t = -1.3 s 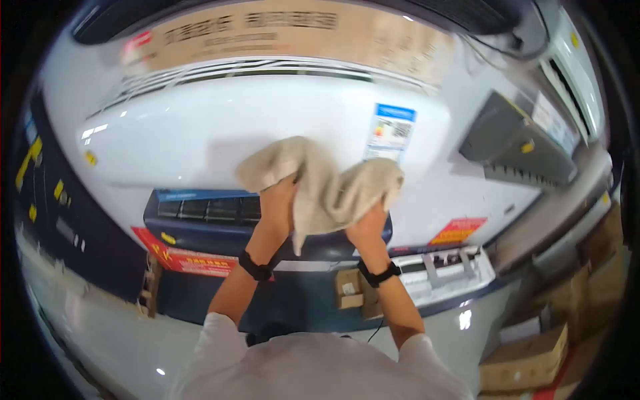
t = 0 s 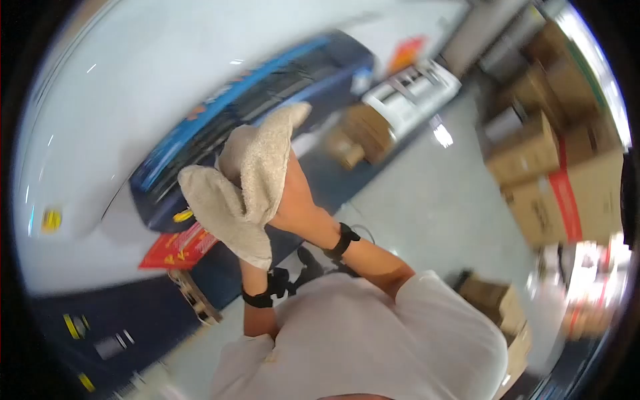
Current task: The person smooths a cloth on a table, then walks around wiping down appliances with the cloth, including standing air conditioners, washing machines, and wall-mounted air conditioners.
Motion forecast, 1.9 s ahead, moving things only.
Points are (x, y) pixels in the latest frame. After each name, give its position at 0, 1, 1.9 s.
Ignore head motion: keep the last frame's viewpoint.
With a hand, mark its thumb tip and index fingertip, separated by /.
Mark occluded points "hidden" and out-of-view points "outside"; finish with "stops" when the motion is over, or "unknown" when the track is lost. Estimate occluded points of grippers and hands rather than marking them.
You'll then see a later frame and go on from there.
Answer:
beige cloth: (245, 185) (500, 320) outside
right hand: (240, 203)/(250, 152) (490, 332)/(505, 327) outside

